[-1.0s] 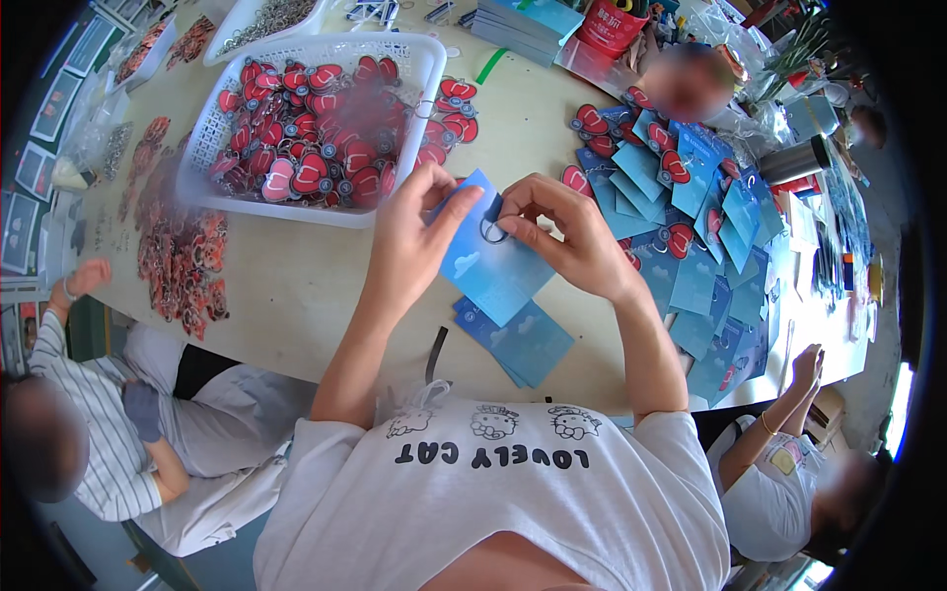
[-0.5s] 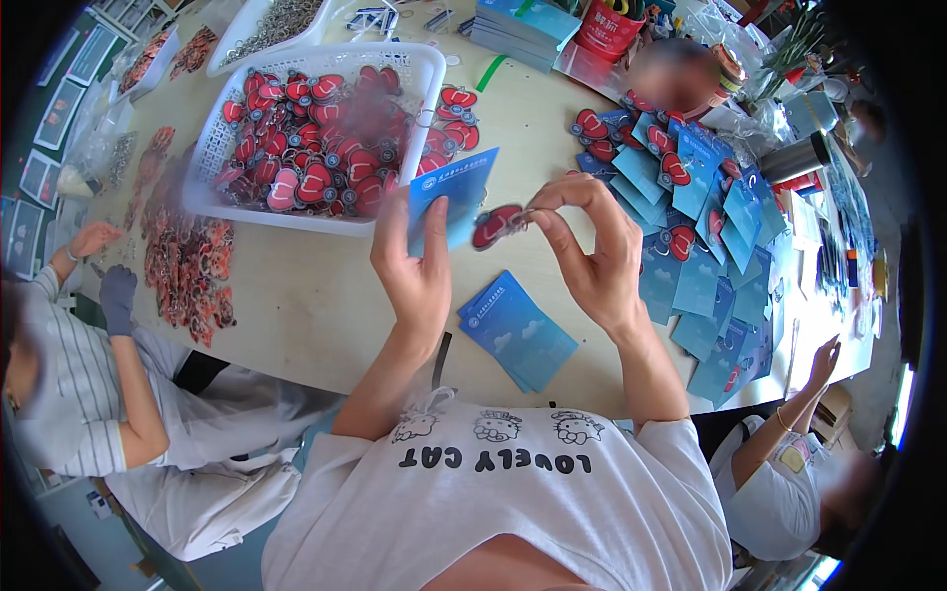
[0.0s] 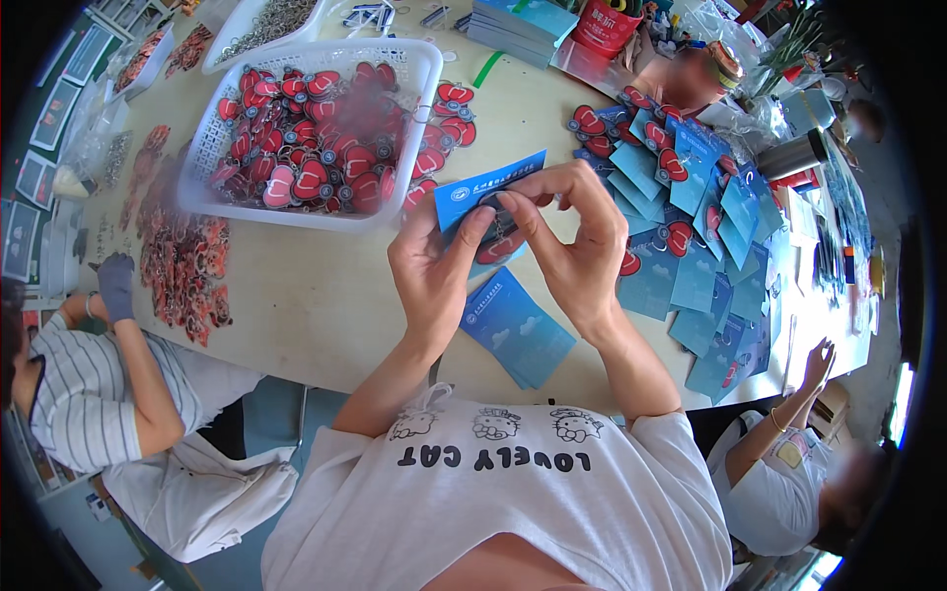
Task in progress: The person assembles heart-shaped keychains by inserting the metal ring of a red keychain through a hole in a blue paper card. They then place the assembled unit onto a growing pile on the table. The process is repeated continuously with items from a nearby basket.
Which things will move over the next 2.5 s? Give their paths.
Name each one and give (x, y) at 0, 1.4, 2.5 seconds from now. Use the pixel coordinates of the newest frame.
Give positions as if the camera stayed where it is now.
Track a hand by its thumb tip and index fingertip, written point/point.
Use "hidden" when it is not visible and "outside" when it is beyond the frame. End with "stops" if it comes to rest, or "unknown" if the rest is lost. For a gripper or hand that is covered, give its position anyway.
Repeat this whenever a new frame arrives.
blue paper card: (518, 325) (516, 323) (480, 214)
red heart keychain: hidden (456, 198) (503, 252)
left hand: (482, 212)/(476, 190) (484, 309)/(466, 294) (479, 215)/(476, 189)
right hand: (512, 198)/(529, 187) (550, 186)/(548, 157) (513, 208)/(525, 196)

